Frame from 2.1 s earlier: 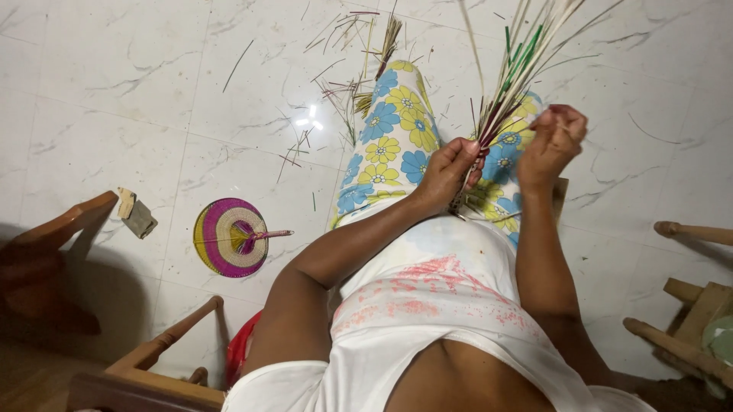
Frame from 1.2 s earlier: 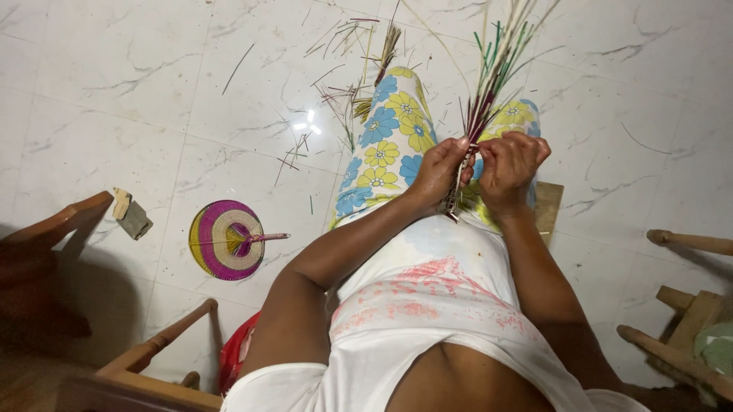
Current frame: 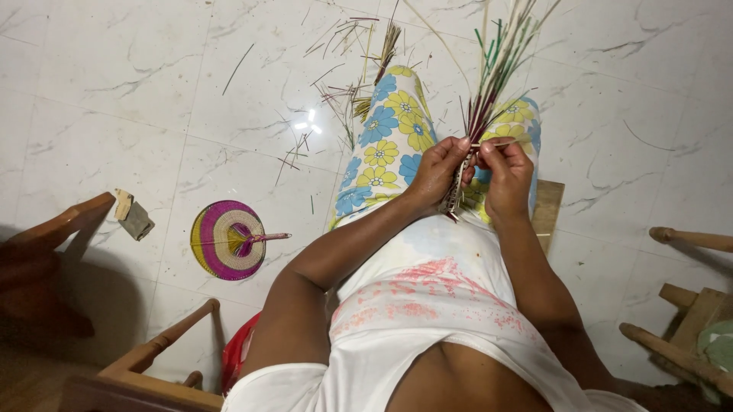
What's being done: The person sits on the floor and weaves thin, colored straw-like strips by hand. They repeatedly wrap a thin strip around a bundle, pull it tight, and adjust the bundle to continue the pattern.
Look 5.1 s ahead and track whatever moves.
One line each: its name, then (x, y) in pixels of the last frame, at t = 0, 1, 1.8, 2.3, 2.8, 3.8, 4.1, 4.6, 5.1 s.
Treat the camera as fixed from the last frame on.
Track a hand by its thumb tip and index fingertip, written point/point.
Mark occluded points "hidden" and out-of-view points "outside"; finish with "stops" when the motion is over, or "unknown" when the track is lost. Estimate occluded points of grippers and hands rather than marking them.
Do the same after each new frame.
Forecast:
bundle of colored straw strips with woven handle: (475, 126) (494, 137) (466, 106) (461, 106) (468, 109) (472, 125) (479, 126) (484, 131) (492, 143)
left hand: (466, 138)/(471, 151) (477, 150)/(476, 152) (457, 113)/(455, 119) (461, 118)/(458, 121) (465, 115)/(460, 122) (477, 149)/(466, 136) (478, 149)/(474, 138) (482, 155)/(476, 135) (476, 156)/(485, 158)
right hand: (482, 142)/(484, 145) (501, 136)/(494, 127) (457, 162)/(458, 155) (466, 153)/(464, 156) (505, 137)/(469, 149) (463, 175)/(491, 145) (457, 145)/(477, 134) (477, 164)/(481, 166) (521, 126)/(522, 136)

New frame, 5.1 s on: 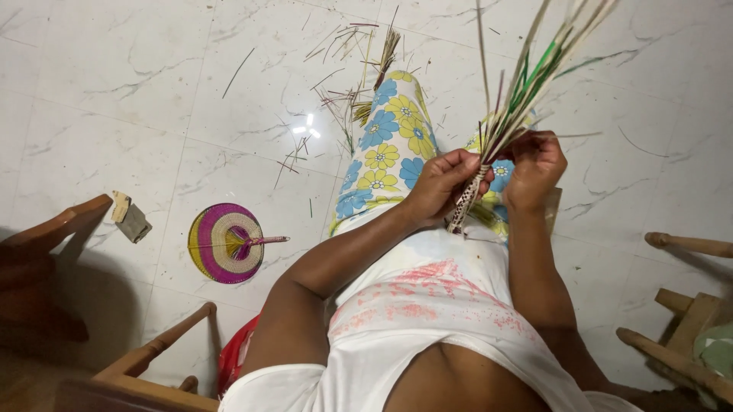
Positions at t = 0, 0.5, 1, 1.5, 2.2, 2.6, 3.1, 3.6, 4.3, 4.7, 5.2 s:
bundle of colored straw strips with woven handle: (491, 149) (497, 155) (495, 131) (504, 139) (546, 136) (510, 142) (507, 146) (541, 146) (499, 150) (510, 151) (538, 140)
left hand: (476, 161)/(484, 164) (479, 172)/(488, 167) (485, 151)/(483, 149) (497, 163)/(488, 153) (415, 126)/(408, 126) (492, 159)/(496, 161) (493, 163)/(496, 158) (448, 145)/(451, 142) (486, 161)/(490, 156) (466, 159)/(461, 158) (448, 138)/(448, 124)
right hand: (520, 132)/(521, 142) (501, 89)/(479, 97) (488, 159)/(492, 157) (487, 170)/(499, 157) (532, 160)/(541, 155) (504, 167)/(509, 163) (497, 170)/(504, 166) (529, 164)/(540, 163) (497, 173)/(498, 166) (508, 170)/(510, 163) (531, 162)/(530, 160)

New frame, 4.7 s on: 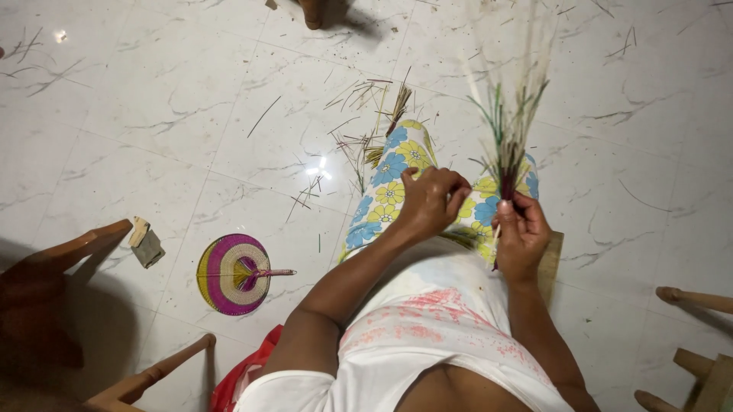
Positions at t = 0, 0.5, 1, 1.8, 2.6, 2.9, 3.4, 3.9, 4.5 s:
bundle of colored straw strips with woven handle: (507, 185) (532, 177) (504, 183) (490, 181) (513, 170) (482, 177) (476, 181) (460, 181) (467, 183)
left hand: (469, 191)/(464, 191) (452, 172)/(453, 160) (488, 194)/(496, 192) (476, 197)/(481, 196) (442, 175)/(444, 171) (474, 198)/(467, 185) (466, 197)/(467, 196) (491, 207)/(478, 213) (462, 198)/(469, 195)
right hand: (507, 203)/(508, 197) (527, 196)/(526, 194) (503, 203)/(501, 204) (490, 200)/(488, 204) (515, 192)/(512, 190) (485, 196)/(481, 197) (480, 201)/(474, 203) (468, 201)/(472, 200) (471, 198)/(475, 202)

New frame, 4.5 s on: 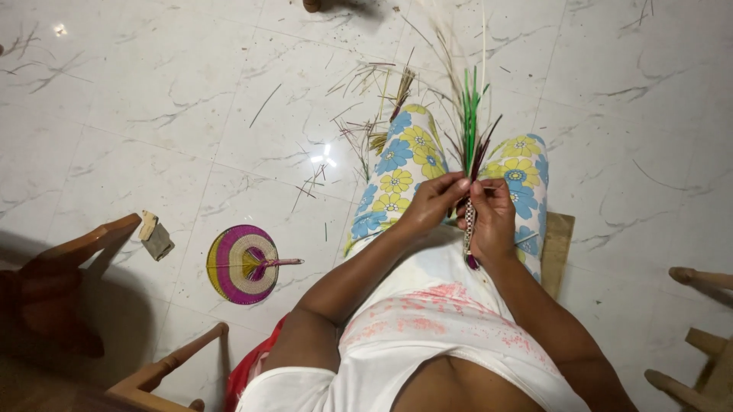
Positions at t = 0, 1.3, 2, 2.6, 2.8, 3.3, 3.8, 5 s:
bundle of colored straw strips with woven handle: (472, 167) (470, 157) (493, 164) (510, 171) (518, 181) (521, 183) (516, 176) (489, 154)
left hand: (467, 184)/(474, 180) (460, 170)/(477, 174) (488, 181)/(485, 185) (493, 186)/(504, 199) (498, 199)/(508, 206) (498, 195)/(498, 194) (502, 190)/(505, 192) (480, 173)/(481, 173)
right hand: (476, 183)/(480, 187) (502, 178)/(519, 174) (509, 174)/(513, 183) (517, 172)/(519, 178) (490, 209)/(497, 168) (491, 152)/(495, 153) (519, 182)/(516, 189) (533, 179)/(539, 174)

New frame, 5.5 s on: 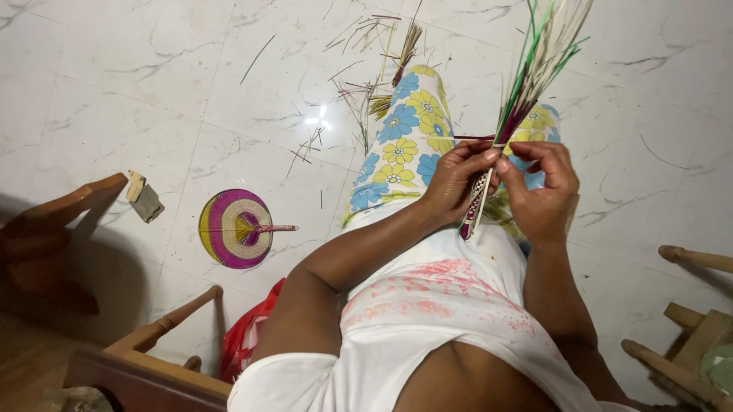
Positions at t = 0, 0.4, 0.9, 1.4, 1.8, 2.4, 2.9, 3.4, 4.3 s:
bundle of colored straw strips with woven handle: (507, 128) (512, 135) (514, 139) (523, 152) (502, 143) (520, 152) (523, 158) (538, 150) (524, 131)
left hand: (494, 151)/(493, 144) (498, 154)/(503, 147) (504, 155)/(504, 149) (508, 163)/(507, 157) (482, 165)/(484, 163) (490, 170)/(494, 163) (507, 184)/(513, 156) (528, 177)/(523, 151) (509, 142)/(512, 145)
right hand: (501, 158)/(514, 149) (501, 164)/(515, 153) (504, 169)/(517, 155) (509, 180)/(523, 171) (503, 169)/(526, 156) (509, 179)/(509, 177) (525, 180)/(530, 182) (550, 181)/(558, 192) (516, 174)/(530, 175)

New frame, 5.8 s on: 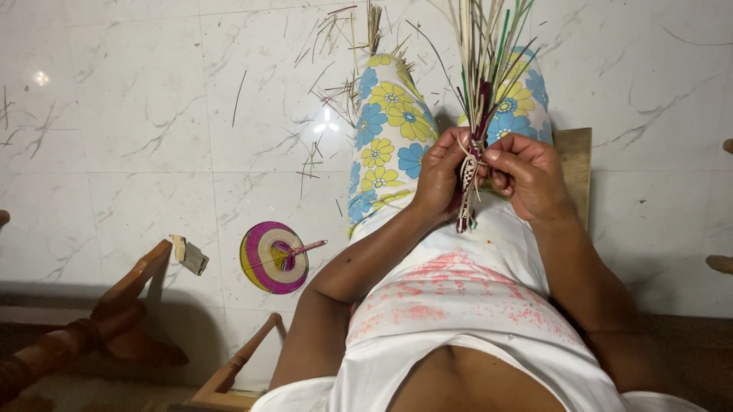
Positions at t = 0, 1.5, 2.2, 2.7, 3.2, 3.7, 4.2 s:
left hand: (465, 136)/(474, 138) (470, 141)/(477, 140) (460, 141)/(468, 139) (479, 152)/(462, 142) (483, 156)/(468, 140) (475, 158)/(472, 150) (471, 147)/(478, 147)
right hand: (486, 153)/(489, 158) (486, 143)/(504, 141) (516, 132)/(524, 140) (459, 159)/(480, 148) (476, 141)/(491, 147) (482, 150)/(495, 155) (508, 135)/(515, 123)

